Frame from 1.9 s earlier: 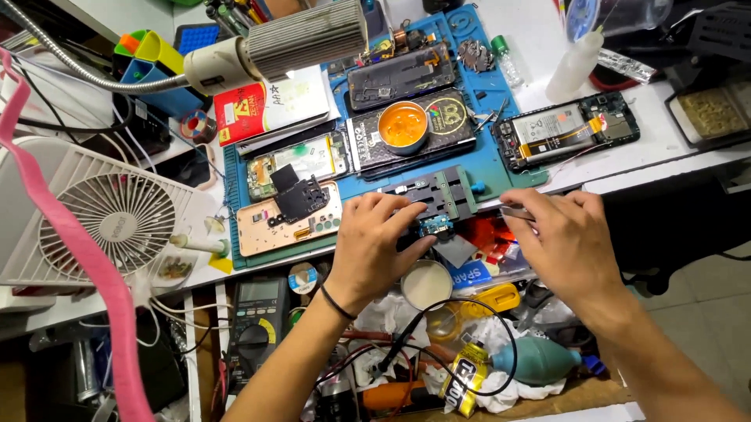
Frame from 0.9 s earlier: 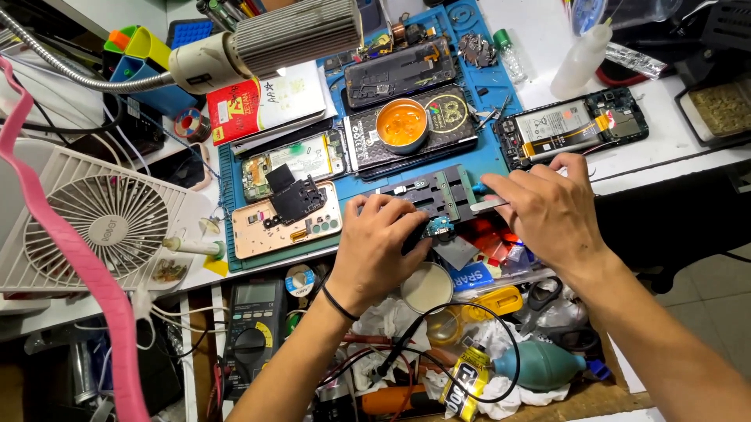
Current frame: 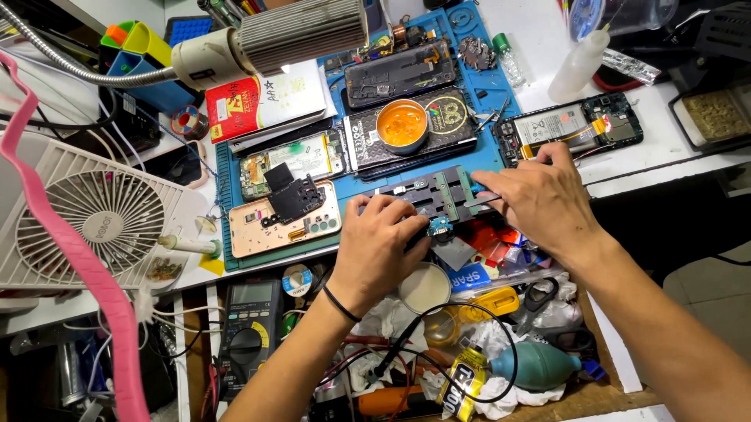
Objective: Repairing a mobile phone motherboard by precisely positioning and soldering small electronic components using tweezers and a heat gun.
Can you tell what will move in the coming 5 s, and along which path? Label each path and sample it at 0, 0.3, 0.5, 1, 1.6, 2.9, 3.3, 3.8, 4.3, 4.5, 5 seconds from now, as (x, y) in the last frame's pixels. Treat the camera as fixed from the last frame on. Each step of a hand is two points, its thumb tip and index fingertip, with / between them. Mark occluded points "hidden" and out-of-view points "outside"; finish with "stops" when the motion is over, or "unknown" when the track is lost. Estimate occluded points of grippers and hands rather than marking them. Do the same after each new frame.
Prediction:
curved metal tweezers: (520, 191) (521, 190) (522, 191) (524, 189) (519, 185) (476, 283) (457, 272) (467, 270) (355, 123) (367, 118) (361, 115)
left hand: (425, 238)/(428, 223) (423, 238)/(427, 207) (424, 238)/(425, 222) (423, 238)/(426, 223) (425, 238)/(425, 222) (455, 267)/(498, 258) (444, 244)/(470, 245) (454, 256)/(468, 236) (377, 132)/(372, 120) (388, 127)/(381, 116) (380, 119)/(377, 117)
right hand: (484, 194)/(485, 184) (485, 198)/(484, 183) (481, 195)/(487, 189) (482, 193)/(482, 187) (484, 198)/(481, 186) (473, 329)/(464, 283) (441, 284)/(444, 281) (448, 288)/(468, 284) (492, 222)/(496, 205) stops

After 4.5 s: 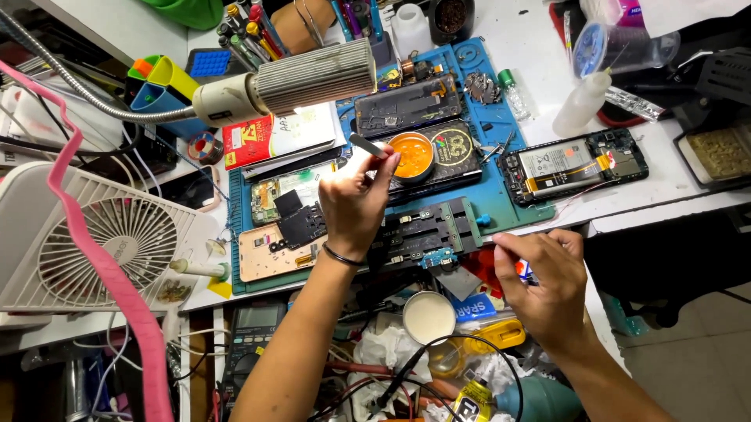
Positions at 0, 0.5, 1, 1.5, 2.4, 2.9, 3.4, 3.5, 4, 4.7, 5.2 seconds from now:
curved metal tweezers: (375, 151) (370, 148) (337, 165) (392, 240) (399, 229) (388, 223) (378, 157) (378, 158) (350, 151) (381, 231) (386, 231)
left hand: (396, 160)/(389, 149) (388, 152)/(386, 151) (373, 167)/(371, 167) (424, 249)/(421, 245) (428, 240)/(429, 237) (423, 233)/(420, 229) (396, 156)/(397, 158) (397, 156)/(395, 160) (382, 150)/(381, 152) (421, 240)/(417, 237) (421, 241)/(418, 238)
right hand: (497, 254)/(498, 241) (497, 253)/(497, 241) (491, 246)/(489, 233) (468, 265)/(474, 219) stops

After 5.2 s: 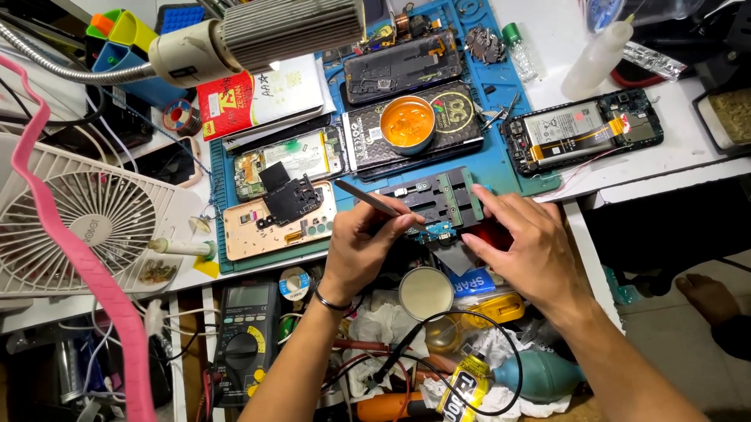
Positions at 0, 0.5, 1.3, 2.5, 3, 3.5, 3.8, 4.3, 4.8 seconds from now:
curved metal tweezers: (379, 205) (380, 200) (386, 201) (388, 200) (386, 202) (375, 215) (375, 217) (344, 167) (381, 106)
left hand: (417, 216)/(414, 212) (419, 213)/(417, 211) (428, 212)/(426, 209) (428, 212)/(427, 211) (422, 213)/(421, 213) (414, 222)/(410, 220) (414, 223)/(411, 222) (383, 155)/(381, 156) (401, 116)/(398, 119)

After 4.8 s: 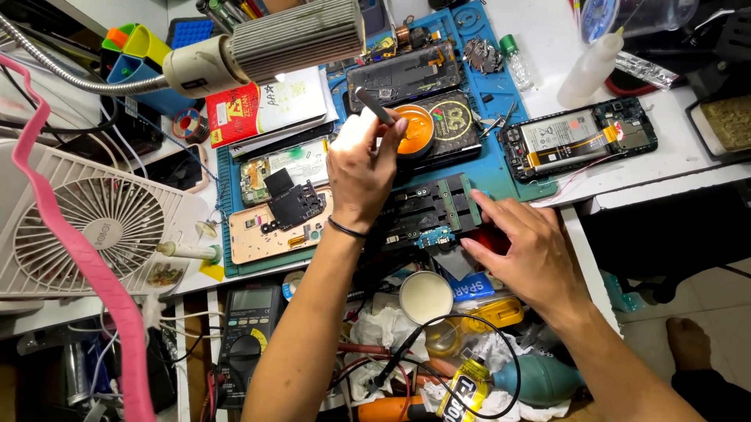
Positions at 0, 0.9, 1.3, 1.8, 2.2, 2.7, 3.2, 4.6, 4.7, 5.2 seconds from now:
curved metal tweezers: (381, 115) (362, 249) (368, 247) (369, 248) (367, 251) (492, 287) (556, 273) (477, 96) (496, 95) (567, 265)
left hand: (401, 124)/(398, 127) (402, 244)/(397, 246) (407, 242)/(401, 242) (408, 243)/(402, 244) (411, 244)/(405, 246) (479, 253)/(485, 252) (529, 303)/(528, 281) (385, 291)/(387, 282) (385, 291)/(387, 282) (388, 276)/(380, 248)
right hand: (469, 245)/(473, 196) (467, 245)/(472, 196) (467, 245)/(473, 195) (467, 245)/(472, 195) (467, 245)/(473, 195) (474, 251)/(485, 224) (521, 245)/(536, 234) (444, 109)/(455, 126) (455, 108)/(467, 122) (529, 252)/(531, 258)

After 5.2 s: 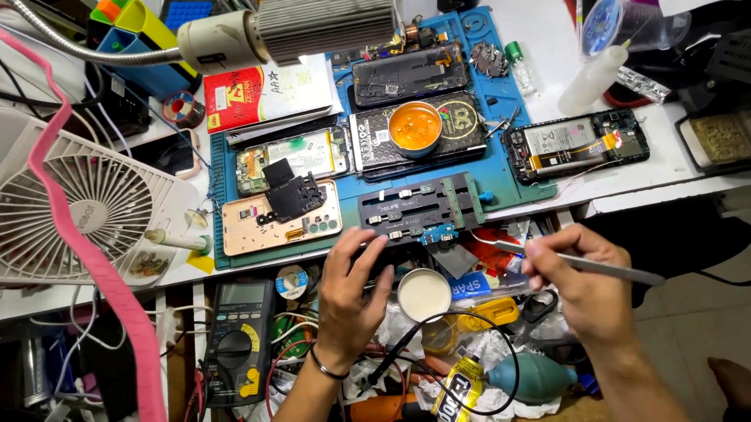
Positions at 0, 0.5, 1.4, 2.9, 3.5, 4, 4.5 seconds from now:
curved metal tweezers: (566, 259) (544, 277) (531, 274) (529, 277) (528, 273) (507, 301) (506, 292)
right hand: (529, 246)/(530, 252) (511, 263)/(510, 268) (499, 261)/(500, 264) (492, 263)/(490, 260) (491, 259)/(491, 261) (473, 278)/(477, 284) (469, 269)/(474, 272)

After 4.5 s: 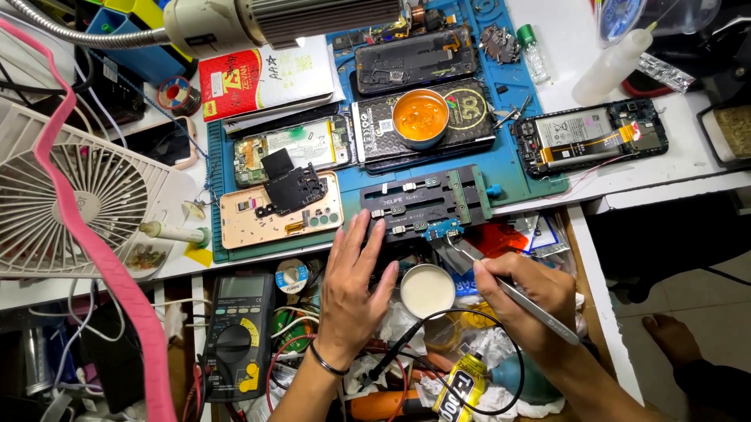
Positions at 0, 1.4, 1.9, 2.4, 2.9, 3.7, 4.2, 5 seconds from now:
curved metal tweezers: (513, 293) (531, 287) (552, 236) (533, 228) (533, 226) (538, 290) (565, 270) (567, 221)
right hand: (475, 268)/(480, 272) (492, 268)/(493, 271) (512, 240)/(508, 231) (496, 244)/(489, 241) (496, 241)/(490, 240) (508, 277)/(518, 277) (546, 269)/(550, 247) (556, 216)/(554, 203)

